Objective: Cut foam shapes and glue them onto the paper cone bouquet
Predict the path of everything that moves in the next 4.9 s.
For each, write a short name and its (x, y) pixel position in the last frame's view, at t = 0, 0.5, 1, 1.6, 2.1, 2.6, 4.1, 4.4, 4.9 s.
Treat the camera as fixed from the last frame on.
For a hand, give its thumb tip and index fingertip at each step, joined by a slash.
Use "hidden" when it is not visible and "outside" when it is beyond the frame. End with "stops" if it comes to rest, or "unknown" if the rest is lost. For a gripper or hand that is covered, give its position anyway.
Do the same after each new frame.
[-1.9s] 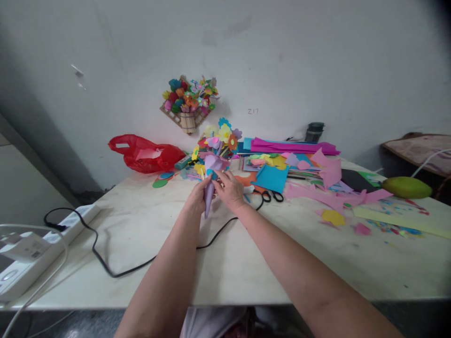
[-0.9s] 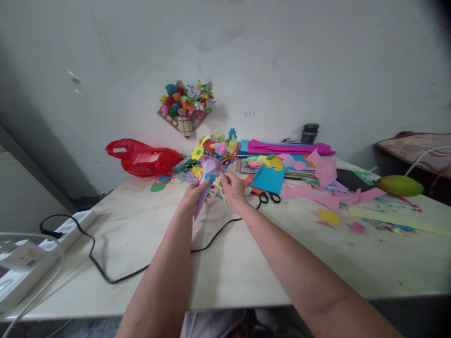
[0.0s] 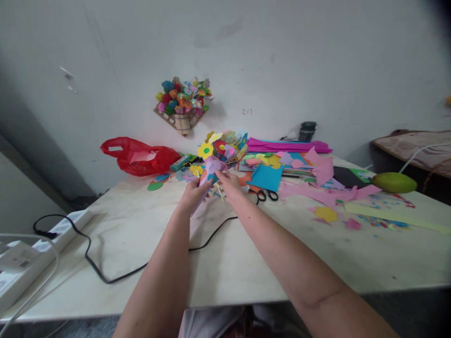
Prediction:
purple paper cone flower bouquet: (214, 163) (212, 163) (196, 156) (188, 152) (192, 154) (195, 155) stops
white hot glue gun: hidden hidden (228, 188) (229, 188) (238, 172) (241, 171) (233, 170) (231, 169) (228, 171)
left hand: (213, 182)/(211, 183) (211, 180)/(210, 183) (201, 174)/(199, 178) (195, 173)/(191, 175) (196, 174)/(196, 177) (198, 175)/(198, 176) (194, 175)/(200, 175) stops
right hand: (216, 169)/(217, 178) (216, 174)/(216, 179) (231, 183)/(230, 180) (236, 194)/(234, 185) (234, 177)/(237, 176) (227, 175)/(235, 179) (229, 174)/(229, 181) (225, 174)/(226, 183) (223, 177)/(226, 186)

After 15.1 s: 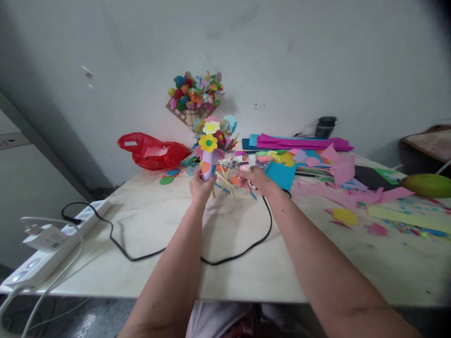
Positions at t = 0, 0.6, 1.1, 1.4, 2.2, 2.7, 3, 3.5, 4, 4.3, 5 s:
purple paper cone flower bouquet: (210, 152) (210, 153) (211, 153) (210, 153) (210, 153) (210, 153) (210, 153) (211, 155) (217, 155) (220, 155) (215, 152)
left hand: (214, 176)/(207, 170) (212, 177)/(202, 169) (212, 177)/(201, 168) (211, 177)/(200, 168) (211, 177)/(201, 168) (212, 177)/(201, 168) (213, 176)/(203, 169) (217, 176)/(211, 174) (219, 178)/(216, 175) (221, 178)/(220, 176) (206, 170)/(217, 173)
right hand: (233, 169)/(238, 179) (229, 173)/(237, 180) (229, 174)/(236, 179) (228, 176)/(237, 181) (227, 178)/(236, 180) (228, 176)/(236, 178) (231, 171)/(239, 178) (235, 174)/(239, 180) (232, 176)/(236, 181) (233, 173)/(237, 181) (239, 174)/(241, 182)

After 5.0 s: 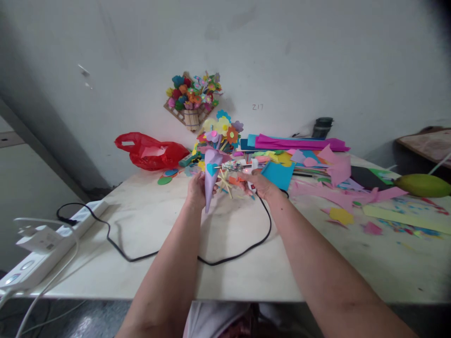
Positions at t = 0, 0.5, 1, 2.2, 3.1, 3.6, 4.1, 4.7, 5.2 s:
purple paper cone flower bouquet: (214, 152) (209, 151) (209, 151) (207, 151) (200, 154) (197, 156) (196, 155) (206, 151) (206, 149)
white hot glue gun: (242, 167) (238, 170) (238, 170) (236, 171) (232, 171) (230, 171) (235, 169) (235, 171) (234, 172)
left hand: (204, 170)/(215, 173) (203, 174)/(211, 173) (207, 176)/(211, 175) (203, 174)/(211, 173) (200, 172)/(208, 171) stops
right hand: (237, 175)/(239, 182) (233, 180)/(239, 189) (233, 180)/(237, 187) (229, 178)/(234, 187) (225, 178)/(232, 186) (223, 178)/(232, 187) (230, 175)/(231, 183) stops

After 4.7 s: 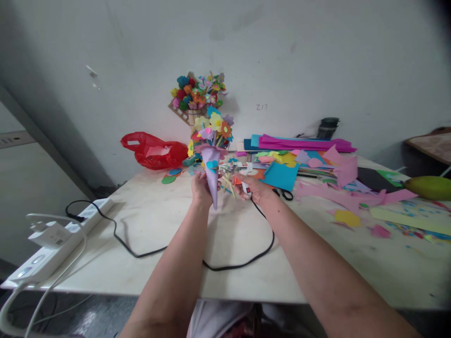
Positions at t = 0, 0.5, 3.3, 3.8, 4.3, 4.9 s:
purple paper cone flower bouquet: (211, 150) (211, 149) (197, 157) (198, 155) (214, 153) (214, 153)
white hot glue gun: (240, 171) (238, 172) (220, 181) (229, 174) (239, 168) (237, 169)
left hand: (203, 170)/(215, 170) (202, 171)/(212, 170) (197, 170)/(202, 171) (198, 173)/(204, 174) (208, 172)/(216, 171) (209, 173)/(216, 171)
right hand: (235, 173)/(234, 184) (233, 174)/(235, 185) (224, 184)/(229, 183) (221, 180)/(228, 182) (235, 170)/(234, 183) (232, 172)/(232, 184)

